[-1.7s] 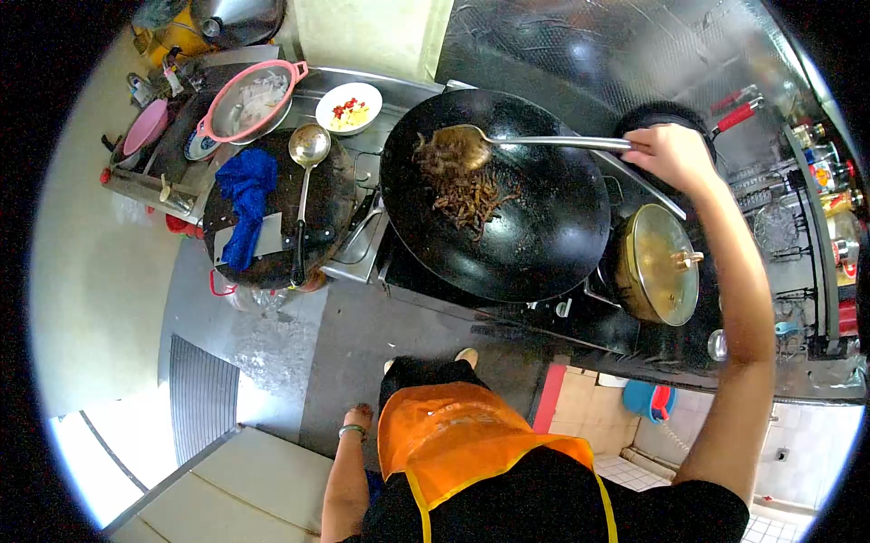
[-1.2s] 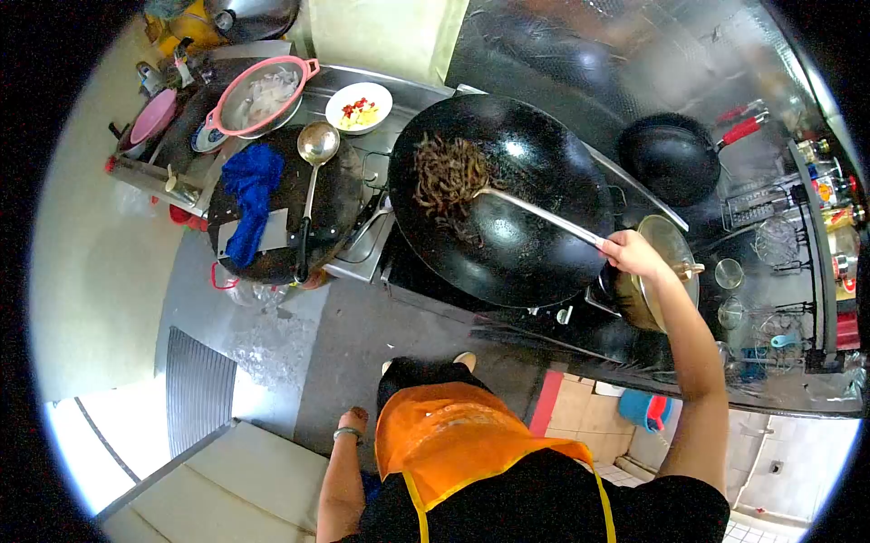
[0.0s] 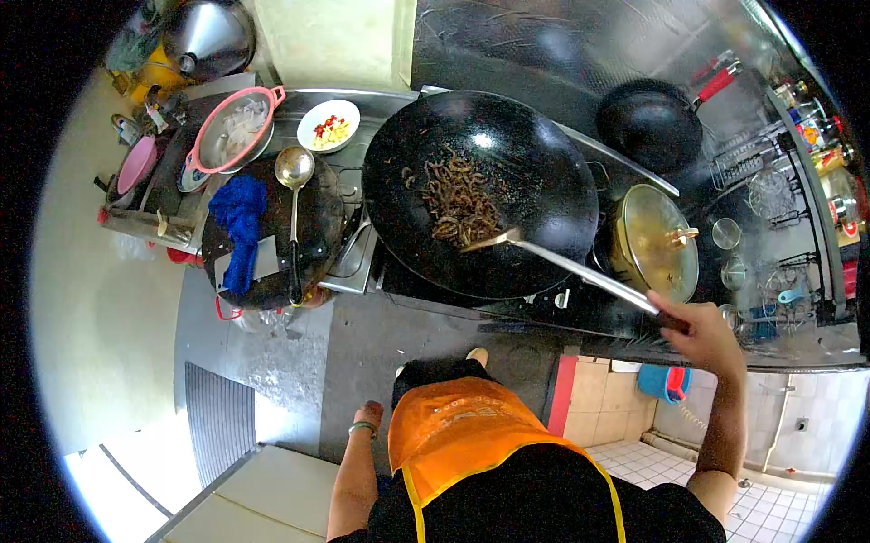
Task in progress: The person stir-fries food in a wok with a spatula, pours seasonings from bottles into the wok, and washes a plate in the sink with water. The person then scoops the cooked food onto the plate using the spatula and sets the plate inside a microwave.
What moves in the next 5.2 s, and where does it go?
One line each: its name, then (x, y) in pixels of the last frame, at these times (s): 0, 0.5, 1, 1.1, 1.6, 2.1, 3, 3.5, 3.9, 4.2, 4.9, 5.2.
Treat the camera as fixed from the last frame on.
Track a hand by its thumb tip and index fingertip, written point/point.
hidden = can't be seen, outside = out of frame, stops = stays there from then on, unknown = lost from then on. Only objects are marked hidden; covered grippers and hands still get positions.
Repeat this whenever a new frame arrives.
long metal spatula: (571, 266) (533, 229) (540, 235) (563, 249) (547, 237) stops
white plate with floral print: hidden hidden hidden hidden hidden hidden hidden hidden (249, 162) (249, 162) (172, 177) (164, 170)
pink-rimmed metal colander with raw meat: (234, 130) (234, 130) (234, 130) (234, 130) (234, 130) (234, 130) (234, 130) (234, 130) (236, 124) (234, 118) (250, 133) (270, 147)
brown stir-fried food strips: (459, 200) (454, 164) (463, 184) (463, 186) (456, 184) (456, 184) (456, 184) (456, 184) (456, 184) (456, 184) (456, 184) hidden
left hand: (380, 414)/(377, 413) (373, 410)/(373, 407) (381, 399)/(378, 397) (380, 401)/(378, 401) (372, 407)/(373, 409) (381, 411)/(378, 409) (303, 446)/(304, 442) (179, 327)/(182, 324) (143, 204)/(145, 198) (212, 169)/(217, 161) (155, 177)/(157, 175) (151, 172)/(152, 160)
right hand: (665, 330)/(650, 290) (599, 293)/(589, 262) (620, 304)/(612, 271) (639, 332)/(634, 299) (601, 312)/(600, 281) (490, 387)/(487, 382) (264, 296)/(261, 301) (245, 148)/(243, 156) (256, 135)/(255, 141) (241, 135)/(243, 141) (240, 156)/(240, 166) (257, 163)/(270, 174)

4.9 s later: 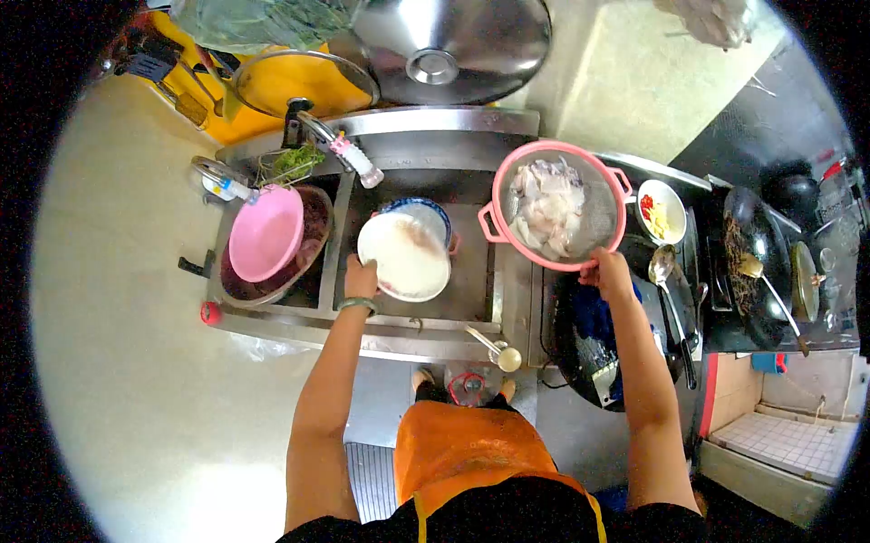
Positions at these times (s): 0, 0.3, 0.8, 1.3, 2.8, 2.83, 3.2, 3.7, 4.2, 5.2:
white plate with floral print: (404, 257) (377, 246) (403, 261) (424, 252) (435, 266) (433, 264) (436, 263) (431, 252) (429, 252) (436, 257)
pink-rimmed metal colander with raw meat: (557, 205) (554, 217) (530, 204) (530, 204) (537, 210) (540, 214) (566, 225) (620, 253) (606, 225) (611, 230)
dark dishcloth: (498, 185) (498, 185) (498, 185) (498, 185) (498, 185) (498, 185) (498, 185) (498, 185) (498, 185) (415, 214)
left hand: (373, 260)/(362, 253) (352, 251)/(344, 230) (366, 253)/(365, 244) (382, 246)/(382, 247) (403, 265)/(397, 257) (403, 263)/(396, 255) (405, 261)/(399, 251) (399, 250)/(392, 242) (397, 249)/(389, 241) (394, 241)/(393, 242)
right hand: (594, 246)/(587, 256) (599, 251)/(605, 261) (378, 159)/(374, 143) (389, 197)/(390, 192) (495, 271)/(498, 239) (503, 270)/(504, 245) (536, 278)/(535, 267) (569, 264)/(575, 266) (528, 214)/(543, 189) (411, 227)/(417, 207)

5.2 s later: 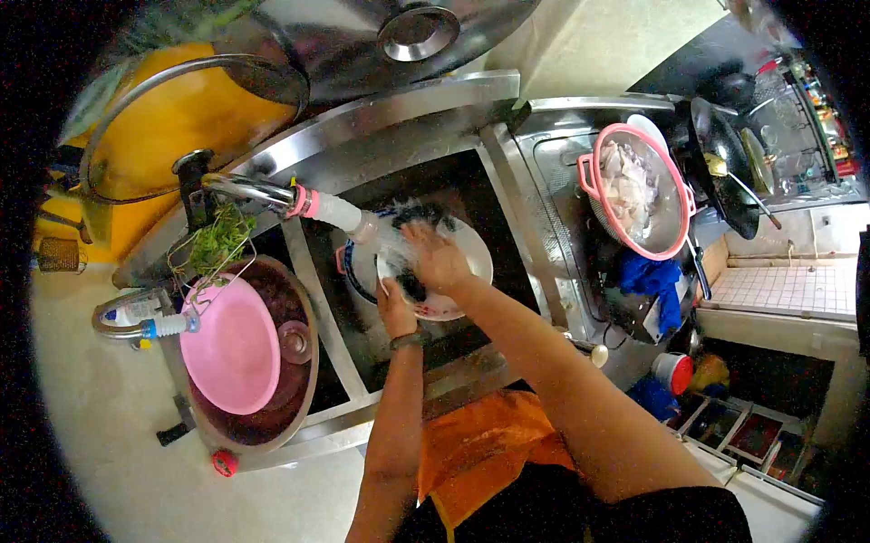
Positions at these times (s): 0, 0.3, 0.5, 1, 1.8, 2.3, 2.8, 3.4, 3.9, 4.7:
white plate with floral print: (438, 270) (426, 255) (429, 263) (434, 261) (412, 236) (385, 245) (394, 243) (394, 277) (422, 223) (423, 336)
dark dishcloth: (417, 242) (411, 266) (421, 214) (431, 228) (454, 240) (468, 248) stops
left hand: (390, 278)/(378, 275) (368, 273)/(374, 265) (377, 270)/(374, 269) (386, 268)/(383, 261) (374, 252)/(374, 252) (388, 284)/(374, 278) (369, 272)/(367, 268) (352, 284)/(324, 271) (290, 190)/(300, 187) (396, 395)/(373, 369)
right hand: (413, 256)/(408, 229) (388, 290)/(384, 281) (410, 243)/(418, 216) (417, 241)/(421, 219) (448, 213)/(453, 216) (430, 242)/(432, 255) (431, 244)/(429, 230) (436, 267)/(432, 270) (461, 245)/(451, 212) (701, 378)/(684, 349)

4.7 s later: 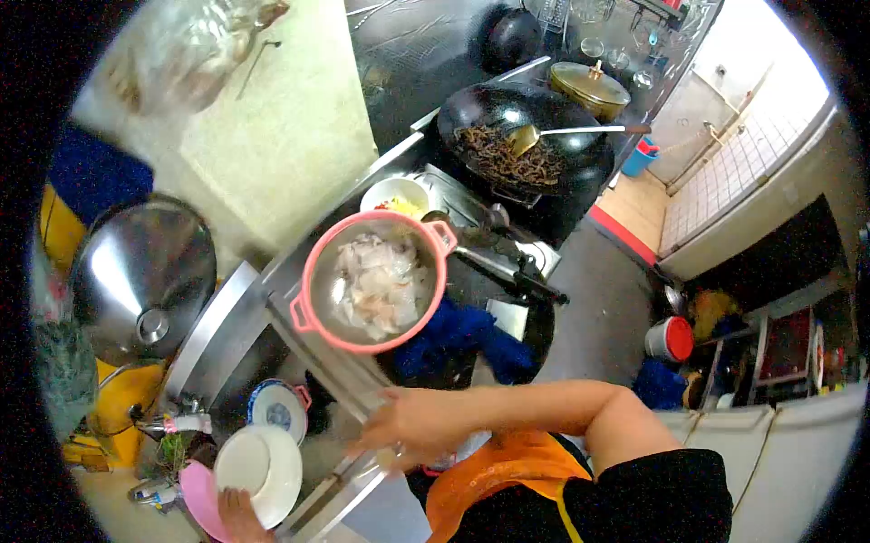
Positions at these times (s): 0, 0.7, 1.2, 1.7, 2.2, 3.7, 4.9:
long metal spatula: (578, 130) (582, 130) (613, 125) (608, 117) (570, 97) (548, 91) (603, 103)
white plate with floral print: (258, 475) (443, 496) (576, 453) (588, 402) (578, 389) (562, 412) (573, 400)
brown stir-fried food strips: (510, 155) (510, 155) (510, 155) (520, 136) (498, 147) (516, 148) (542, 156)
left hand: (247, 511)/(234, 498) outside (600, 480)/(588, 485) (598, 420)/(588, 427) (585, 408)/(580, 415) (575, 429)/(569, 433) (595, 420)/(584, 418)
right hand: (398, 485)/(359, 460) (646, 123)/(650, 108) (665, 80)/(656, 81) (648, 83)/(646, 80) (620, 71)/(604, 73) (610, 64)/(599, 59) (642, 64)/(638, 64)

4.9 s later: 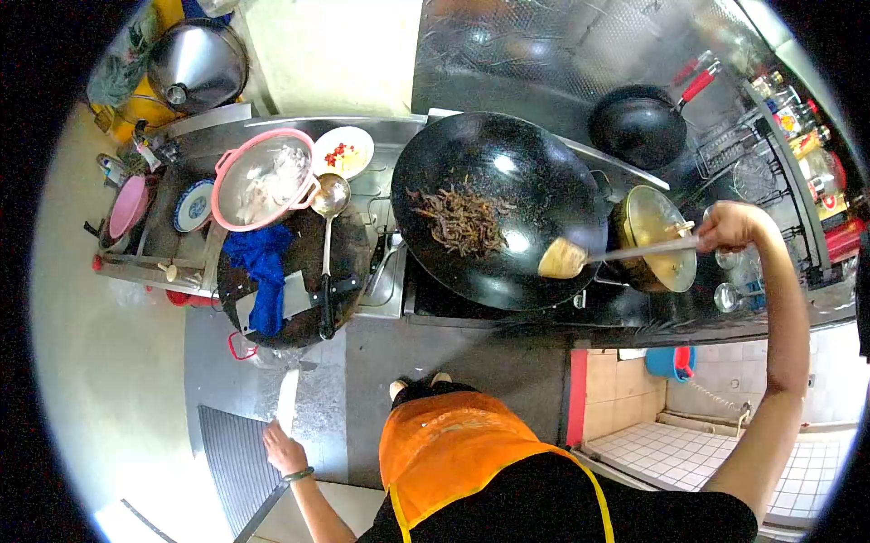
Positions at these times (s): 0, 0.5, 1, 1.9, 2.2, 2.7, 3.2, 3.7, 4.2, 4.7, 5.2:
long metal spatula: (625, 252) (528, 233) (543, 227) (608, 215) (602, 227) (623, 250) (584, 137) (602, 182) (585, 238) (518, 219) (567, 241)
white plate with floral print: (287, 405) (214, 406) (189, 252) (482, 185) (477, 188) (398, 272) (385, 333) (385, 330) (389, 332) (386, 324) (411, 275)
brown stir-fried food strips: (462, 220) (463, 184) (475, 181) (476, 177) (468, 187) (391, 268) (385, 329) (386, 326) (390, 330) (382, 321) (410, 264)
left hand: (280, 434)/(274, 421) (217, 450)/(199, 442) (178, 323)/(165, 308) (425, 191)/(451, 192) (422, 198)/(448, 196) (332, 302)/(353, 292) (321, 364)/(342, 349) (322, 358)/(345, 344) (327, 354)/(349, 344) (315, 349)/(341, 335) (343, 287)/(372, 281)
right hand: (705, 249)/(704, 246) (570, 274)/(575, 287) (585, 281)/(585, 288) (673, 316)/(685, 291) (671, 322)/(681, 294) (692, 260)/(692, 258) (638, 145)/(640, 138) (663, 184)/(666, 176) (660, 241)/(666, 244) (570, 260)/(571, 273) (628, 321)/(624, 317)

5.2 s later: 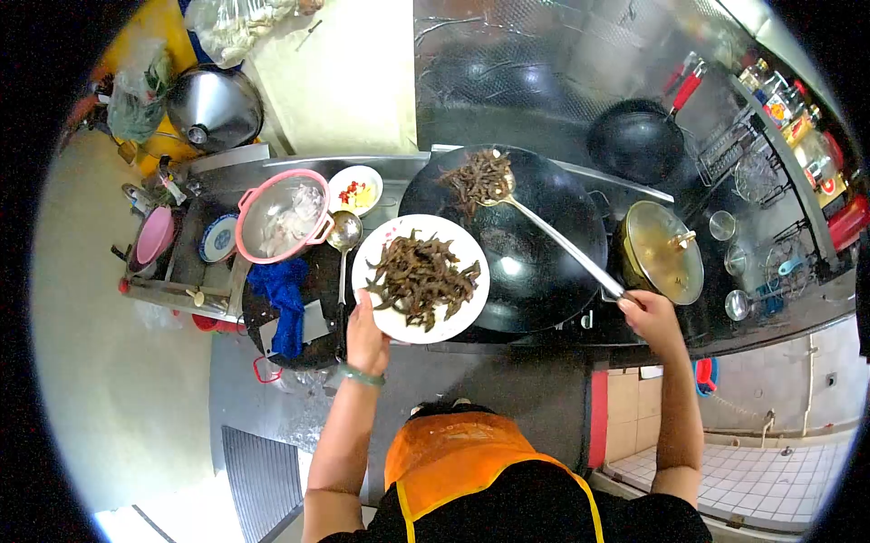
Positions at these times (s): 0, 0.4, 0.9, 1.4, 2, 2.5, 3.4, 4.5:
long metal spatula: (557, 239) (580, 259) (582, 256) (600, 229) (509, 169) (499, 207) (520, 228) (498, 285)
white plate with floral print: (420, 278) (456, 241) (456, 238) (401, 322) (411, 357) (419, 351) (440, 341) (443, 347)
brown stir-fried food strips: (421, 277) (458, 238) (456, 238) (403, 322) (411, 355) (421, 348) (440, 340) (442, 344)
left hand: (361, 289)/(386, 286) (399, 248)/(428, 249) (403, 250)/(429, 250) (335, 346)/(359, 332) (354, 373)/(378, 364) (369, 361)/(386, 358) (393, 342)/(410, 343) (396, 350)/(415, 351)
right hand: (623, 304)/(621, 304) (662, 345)/(673, 324) (669, 349)/(679, 329) (664, 239)/(672, 238) (578, 178)/(582, 169) (575, 214)/(577, 201) (622, 233)/(624, 218) (610, 296)/(601, 269)

